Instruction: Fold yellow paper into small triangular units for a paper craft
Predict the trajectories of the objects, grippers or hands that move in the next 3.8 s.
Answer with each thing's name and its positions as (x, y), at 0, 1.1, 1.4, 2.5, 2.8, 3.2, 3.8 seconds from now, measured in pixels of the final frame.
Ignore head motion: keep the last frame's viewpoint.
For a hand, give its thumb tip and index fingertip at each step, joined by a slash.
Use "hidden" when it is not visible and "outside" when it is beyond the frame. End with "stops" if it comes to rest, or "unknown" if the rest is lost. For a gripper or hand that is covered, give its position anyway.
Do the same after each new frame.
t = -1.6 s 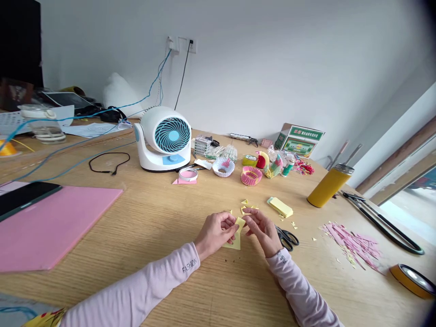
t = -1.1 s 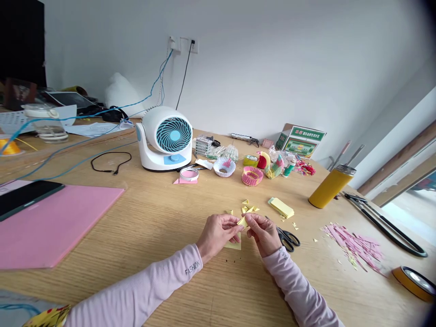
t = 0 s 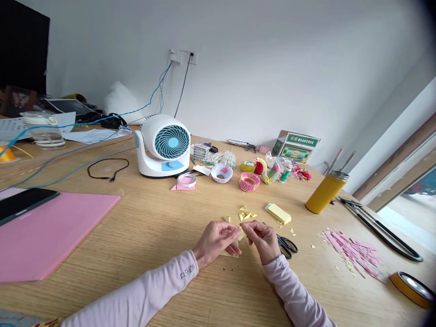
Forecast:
small yellow paper piece: (242, 233) (242, 231) (242, 232) (233, 229) (236, 229) (236, 224) (234, 220)
left hand: (244, 231)/(243, 238) (239, 226)/(243, 234) (239, 226)/(244, 234) (235, 226)/(233, 225) (236, 226)/(229, 234) (235, 222)/(232, 227) (237, 223)/(239, 231)
right hand: (243, 227)/(241, 229) (246, 224)/(241, 226) (246, 224)/(240, 226) (232, 241)/(234, 223) (244, 233)/(236, 231) (244, 236)/(235, 235) (242, 228)/(242, 229)

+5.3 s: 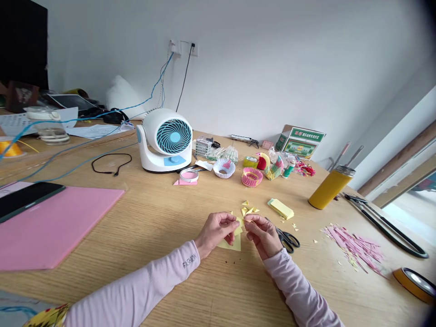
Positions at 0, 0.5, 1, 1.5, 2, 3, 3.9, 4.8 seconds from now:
small yellow paper piece: (239, 226) (237, 228) (241, 229) (241, 229) (245, 231) (243, 218) (238, 214) (235, 213)
black-handled scissors: (287, 239) (287, 239) (287, 239) (287, 239) (287, 239) (287, 239) hidden (258, 231)
left hand: (243, 222)/(240, 227) (242, 222)/(239, 228) (243, 226)/(240, 229) (244, 225)/(242, 227) (245, 228)/(243, 223) (243, 221)/(243, 220) (240, 220)/(238, 220) (236, 215)/(236, 219)
right hand: (247, 223)/(246, 219) (245, 231)/(242, 232) (244, 224)/(239, 226) (245, 225)/(242, 225) (248, 227)/(245, 226) (245, 221)/(247, 217) (265, 215)/(262, 212) (263, 238)/(254, 223)

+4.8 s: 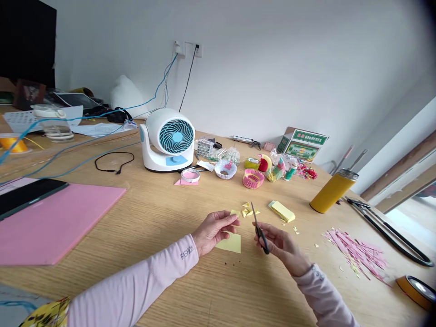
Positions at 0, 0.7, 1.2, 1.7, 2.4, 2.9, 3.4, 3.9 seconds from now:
black-handled scissors: (260, 233) (252, 239) (251, 241) (265, 241) (290, 249) stops
left hand: (237, 216)/(237, 220) (240, 221)/(239, 226) (242, 222)/(240, 226) (238, 217)/(241, 223) (237, 215)/(243, 217) (238, 215)/(241, 217) (237, 222)/(235, 217) (245, 227)/(244, 224)
right hand: (264, 240)/(255, 224) (248, 246)/(242, 237) (247, 246)/(243, 239) (260, 245)/(261, 237) (268, 230)/(268, 233) (242, 221)/(241, 225) (244, 225)/(245, 209) (246, 218)/(246, 221)

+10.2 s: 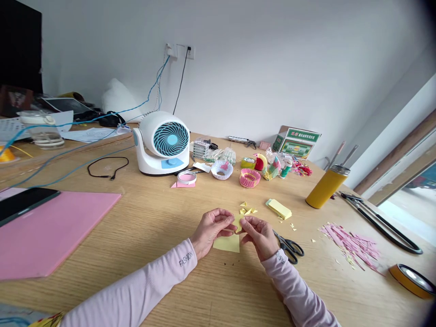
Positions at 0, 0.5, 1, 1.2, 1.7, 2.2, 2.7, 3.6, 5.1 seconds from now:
left hand: (236, 218)/(233, 217) (235, 218)/(233, 217) (240, 223)/(237, 222) (238, 224)/(239, 222) (234, 222)/(239, 222) (235, 226)/(241, 223) (236, 229)/(238, 234) (237, 226)/(234, 222) (238, 221)/(234, 224)
right hand: (241, 222)/(239, 225) (241, 222)/(238, 225) (236, 223)/(234, 229) (237, 224)/(235, 230) (242, 218)/(235, 222) (236, 225)/(232, 226) (238, 231)/(236, 228) (238, 224)/(237, 224) (239, 226)/(235, 221)

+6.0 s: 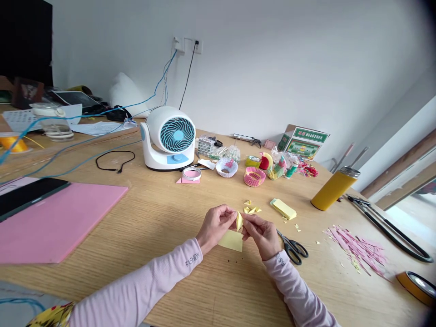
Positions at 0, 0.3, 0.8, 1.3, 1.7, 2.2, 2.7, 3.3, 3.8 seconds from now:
small yellow paper piece: (239, 221) (241, 219) (242, 222) (244, 223) (245, 223) (243, 222) (246, 220) (247, 220) (253, 212)
left hand: (241, 214)/(239, 219) (244, 222)/(242, 224) (244, 222)/(242, 228) (248, 225)/(247, 228) (247, 225)/(246, 227) (245, 222)/(244, 225) (248, 225)/(241, 223) (244, 222)/(238, 234) (237, 221)/(232, 222)
right hand: (244, 222)/(239, 216) (245, 220)/(240, 213) (246, 219)/(242, 222) (245, 219)/(245, 222) (246, 220)/(245, 222) (246, 222)/(245, 219) (247, 222)/(245, 223) (241, 230)/(241, 220) (261, 209)/(260, 209)

